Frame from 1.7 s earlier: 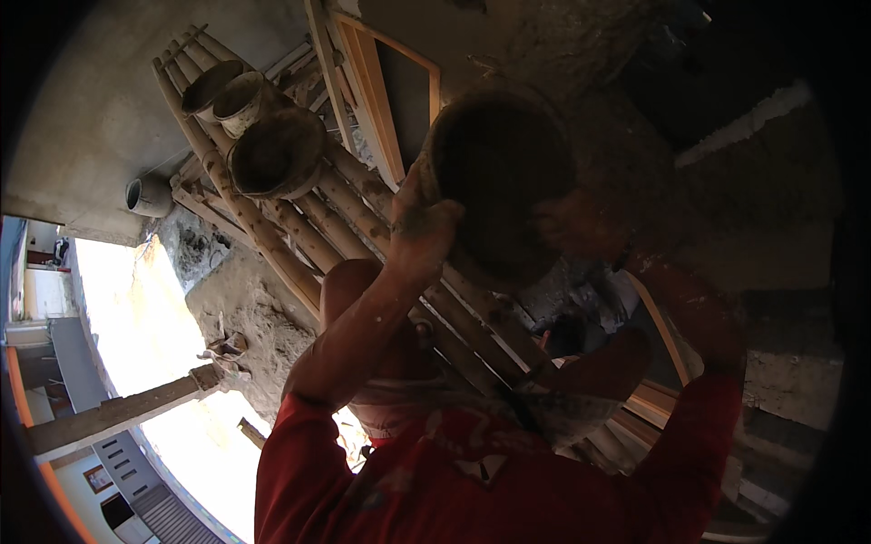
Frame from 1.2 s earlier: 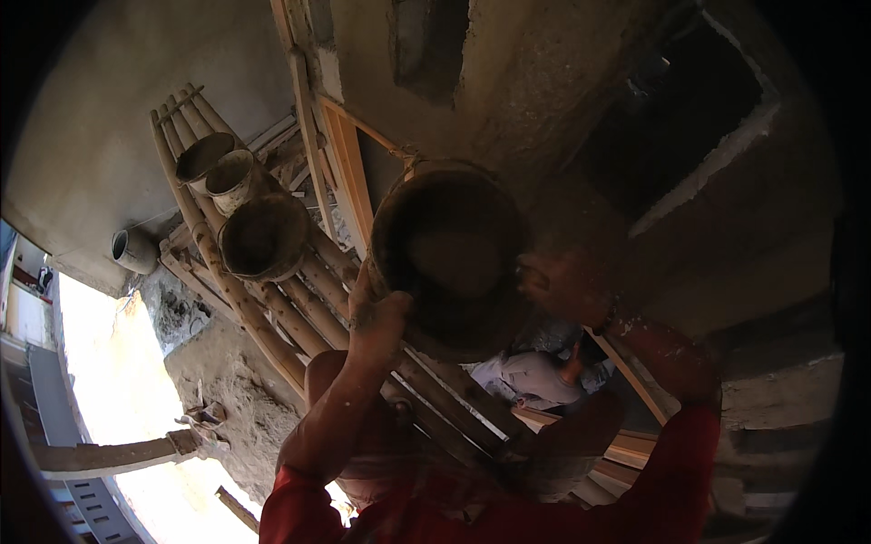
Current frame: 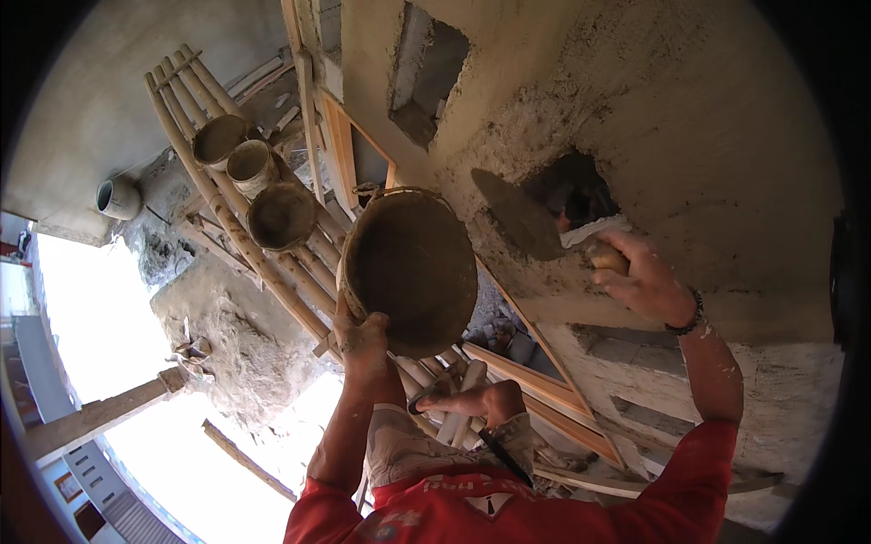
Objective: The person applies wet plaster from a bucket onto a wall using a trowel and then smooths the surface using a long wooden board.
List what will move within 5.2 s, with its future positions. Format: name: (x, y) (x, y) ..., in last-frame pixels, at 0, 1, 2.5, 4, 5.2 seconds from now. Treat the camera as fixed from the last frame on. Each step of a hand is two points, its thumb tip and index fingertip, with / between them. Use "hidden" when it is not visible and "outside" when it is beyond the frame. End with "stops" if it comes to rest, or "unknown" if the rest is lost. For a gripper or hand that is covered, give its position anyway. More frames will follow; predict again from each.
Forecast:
plaster bucket: (407, 272) (459, 231) (527, 253) (541, 240) (430, 174)
trowel with wooden handle: (538, 224) (476, 247) hidden hidden hidden
left hand: (381, 315)/(367, 276) (410, 298)/(391, 230) (445, 340)/(422, 234) (448, 306)/(430, 187) (310, 276)/(299, 161)
right hand: (594, 276)/(591, 234) (541, 283)/(534, 254) (553, 340)/(540, 317) (629, 278)/(609, 236) unknown

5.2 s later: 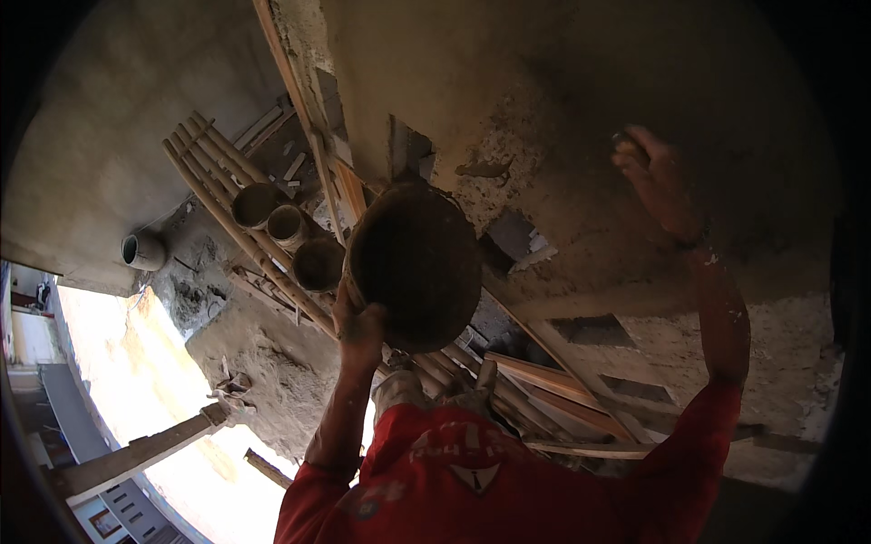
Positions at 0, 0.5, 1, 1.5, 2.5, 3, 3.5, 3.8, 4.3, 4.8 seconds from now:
plaster bucket: (412, 268) (450, 260) (471, 245) (454, 233) (415, 255) (488, 239) (480, 236) (454, 231) (432, 252) (479, 265)
trowel with wooden handle: (615, 143) (506, 236) (476, 271) (490, 237) (707, 88) (507, 249) (493, 243) (529, 205) hidden (554, 250)
left hand: (378, 307)/(366, 267) (416, 287)/(404, 241) (432, 272)/(424, 225) (410, 274)/(402, 226) (378, 295)/(367, 246) (442, 272)/(434, 206) (429, 277)/(423, 213) (400, 271)/(391, 216) (386, 300)/(374, 249) (438, 300)/(435, 242)
right hand: (616, 143)/(624, 117) (557, 267)/(549, 244) (511, 296)/(507, 272) (546, 266)/(542, 233) (725, 117)/(725, 91) (556, 271)/(546, 249) (552, 274)/(547, 241) (625, 245)/(628, 198) unknown

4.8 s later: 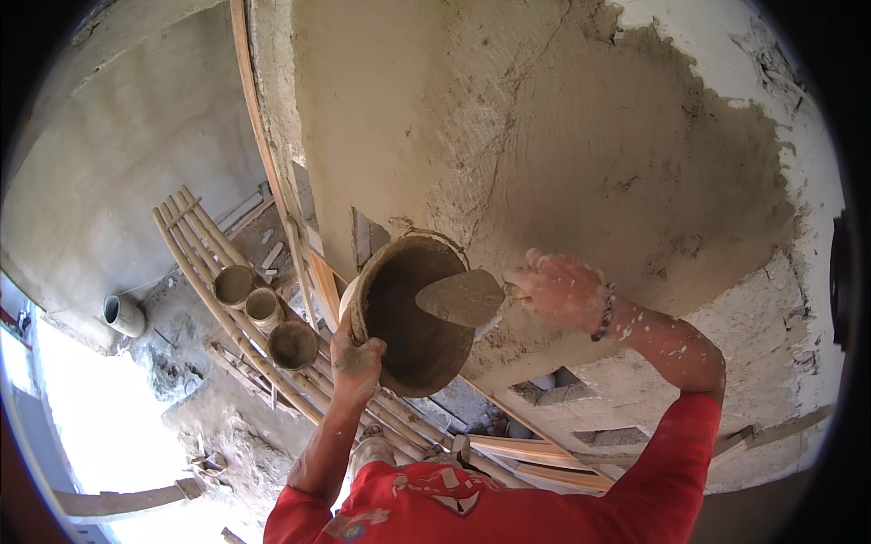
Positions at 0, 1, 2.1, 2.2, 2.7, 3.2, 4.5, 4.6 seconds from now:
plaster bucket: (410, 314) (436, 298) (445, 321) (451, 322) (459, 350) (475, 403) (345, 383) (343, 382)
trowel with wooden handle: (471, 296) (459, 285) (537, 174) (499, 285) (466, 368) (486, 411) (361, 371) (361, 371)
left hand: (377, 343)/(373, 297) (394, 332)/(385, 283) (408, 354)/(399, 312) (415, 352)/(406, 311) (426, 371)/(428, 331) (452, 416)/(448, 387) (350, 407)/(347, 404) (348, 405)/(345, 402)
right hand: (523, 295)/(514, 277) (526, 305)/(519, 278) (632, 227)/(630, 207) (571, 304)/(562, 282) (516, 375)/(508, 362) (531, 418)/(527, 408) (510, 480)/(508, 475) (507, 478)/(507, 473)

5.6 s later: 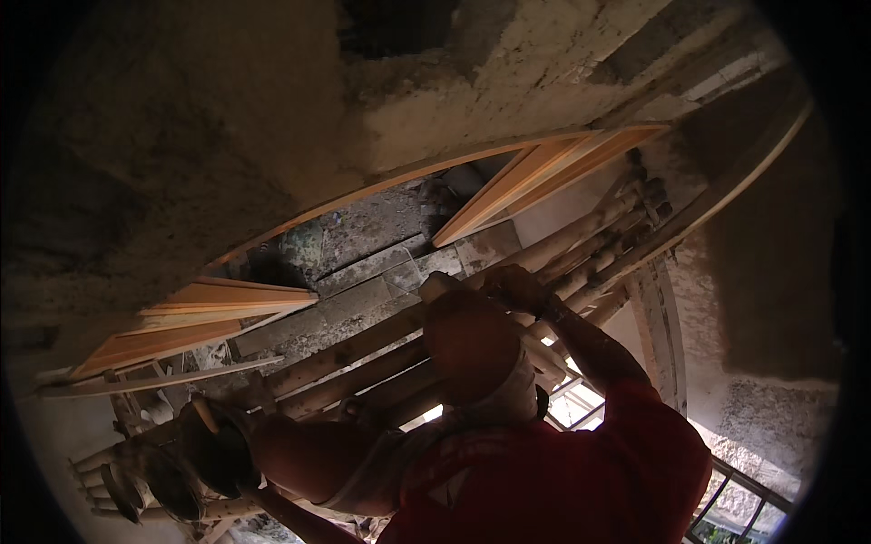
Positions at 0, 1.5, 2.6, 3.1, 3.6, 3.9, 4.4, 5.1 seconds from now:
plaster bucket: (218, 446) (262, 376) (263, 380) (264, 421) (258, 418) (264, 379) (256, 374) (249, 410)
trowel with wooden handle: (208, 419) (282, 346) (284, 349) (283, 390) (237, 302) (283, 325) (281, 346) (174, 302)
left hand: (237, 454)/(238, 449) (258, 426)/(236, 403) (266, 426)/(239, 405) (274, 467)/(250, 460) (268, 456)/(240, 438) (270, 419)/(237, 401) (261, 419)/(228, 399) (260, 454)/(234, 436)
right hand: (485, 291)/(488, 288) (311, 350)/(296, 343) (322, 334)/(308, 319) (316, 343)/(291, 331) (296, 263)/(260, 249) (307, 306)/(286, 303) (322, 328)/(298, 315) (191, 303)/(176, 277)

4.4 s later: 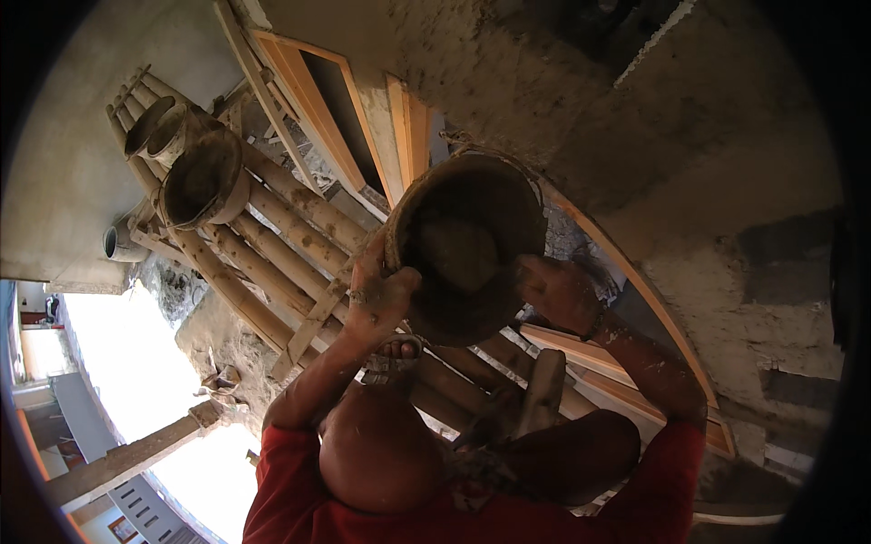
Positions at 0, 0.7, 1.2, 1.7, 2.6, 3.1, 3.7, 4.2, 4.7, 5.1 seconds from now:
plaster bucket: (465, 248) (401, 251) (437, 251) (488, 257) (416, 275) (455, 272) (506, 273) (473, 270) (448, 279) (484, 279)
trowel with wooden handle: (470, 256) (498, 126) (502, 246) (492, 295) (514, 283) (531, 281) (500, 303) (523, 274) (670, 239) (544, 299)
left hand: (412, 272)/(407, 222) (352, 283)/(349, 242) (399, 278)/(394, 232) (455, 282)/(456, 215) (370, 300)/(362, 263) (417, 292)/(416, 248) (468, 297)/(483, 229) (422, 288)/(424, 248) (399, 300)/(400, 267) (440, 296)/(435, 252)
right hand: (523, 291)/(522, 262) (576, 166)/(569, 135) (565, 265)/(557, 242) (516, 306)/(512, 285) (589, 295)/(585, 263) (596, 309)/(590, 280) (518, 322)/(517, 297) (574, 318)/(575, 285) (688, 292)/(694, 263) (599, 335)/(595, 308)

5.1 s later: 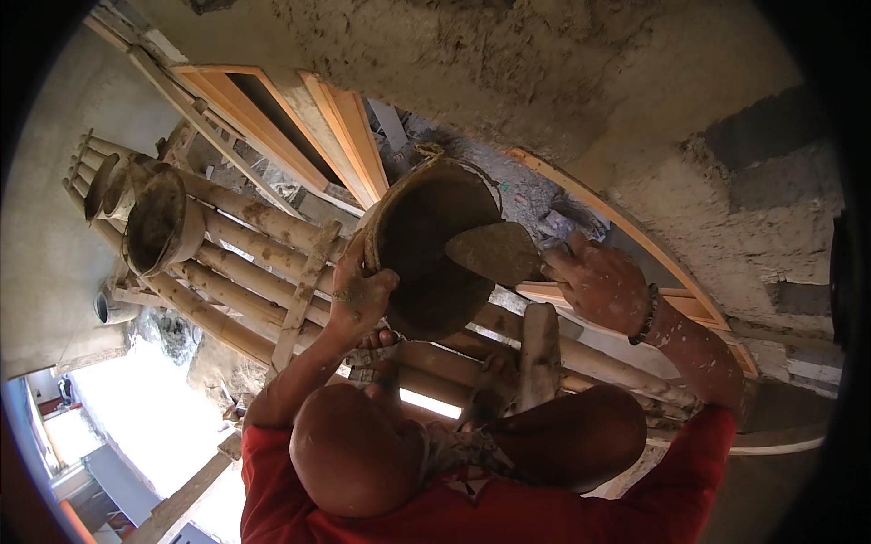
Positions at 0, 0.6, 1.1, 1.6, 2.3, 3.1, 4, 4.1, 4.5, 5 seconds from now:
plaster bucket: (433, 248) (457, 250) (419, 230) (370, 239) (391, 222) (407, 211) (422, 213) (420, 210) (439, 229) (423, 218)
trowel with wooden handle: (501, 254) (462, 281) (464, 222) (462, 173) (438, 238) (425, 207) (461, 189) (459, 195) (453, 260) (466, 211)
left hand: (389, 276)/(375, 232) (425, 280)/(415, 215) (364, 268)/(361, 223) (324, 272)/(318, 240) (356, 274)/(338, 229) (357, 259)/(342, 204) (384, 257)/(365, 191) (386, 254)/(364, 183) (396, 266)/(387, 192) (363, 262)/(360, 212)
right hand: (571, 280)/(560, 252) (485, 295)/(481, 270) (532, 260)/(525, 226) (563, 184)/(560, 139) (464, 278)/(455, 263) (471, 237)/(457, 218) (495, 215)/(481, 187) (493, 221)/(482, 197) (473, 280)/(466, 252) (532, 259)/(528, 222)

